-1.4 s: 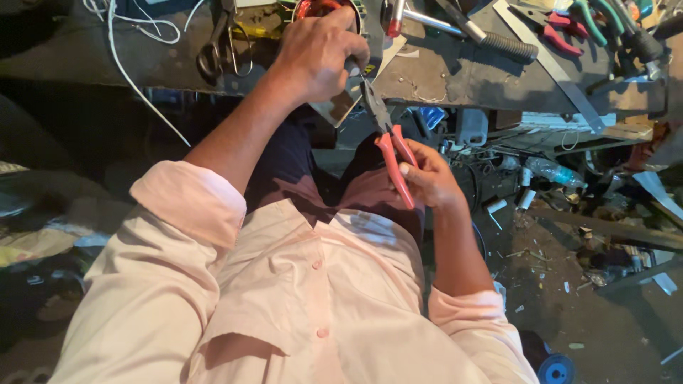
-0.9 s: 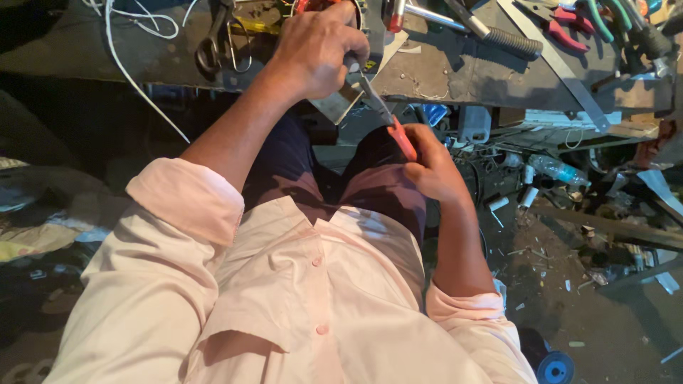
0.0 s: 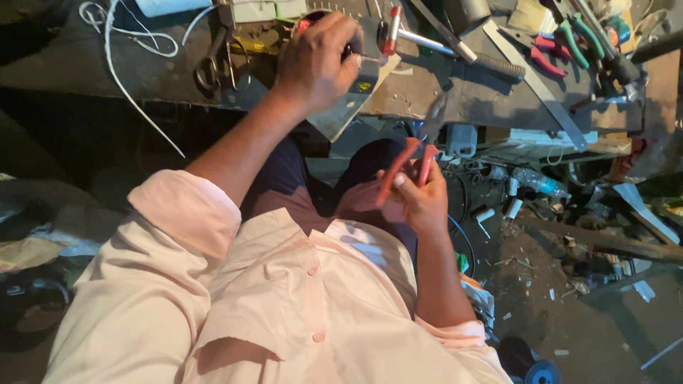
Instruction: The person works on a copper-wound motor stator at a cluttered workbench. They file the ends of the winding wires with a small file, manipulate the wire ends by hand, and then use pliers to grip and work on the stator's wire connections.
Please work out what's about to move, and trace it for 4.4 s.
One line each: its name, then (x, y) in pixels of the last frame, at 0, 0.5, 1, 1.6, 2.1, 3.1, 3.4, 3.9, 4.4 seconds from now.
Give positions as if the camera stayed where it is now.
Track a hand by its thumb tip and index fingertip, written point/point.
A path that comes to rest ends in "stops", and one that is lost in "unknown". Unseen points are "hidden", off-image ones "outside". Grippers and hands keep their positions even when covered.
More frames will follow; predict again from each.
red-handled pliers: (420, 147) (373, 123) (369, 103) (398, 98) (439, 28) stops
left hand: (356, 57)/(352, 44) (359, 55)/(354, 50) (362, 58)/(357, 56) (362, 63)/(359, 58) (327, 65)/(327, 49) (334, 55)/(336, 45) (334, 50)/(334, 43) (336, 52)/(335, 48) (345, 51)/(341, 47)
right hand: (398, 180)/(410, 159) (373, 180)/(369, 125) (363, 155)/(365, 106) (405, 150)/(398, 116) (442, 57)/(454, 38) (371, 57)/(355, 30) (351, 49)/(346, 37) (354, 52)/(354, 41) (353, 54)/(357, 43)

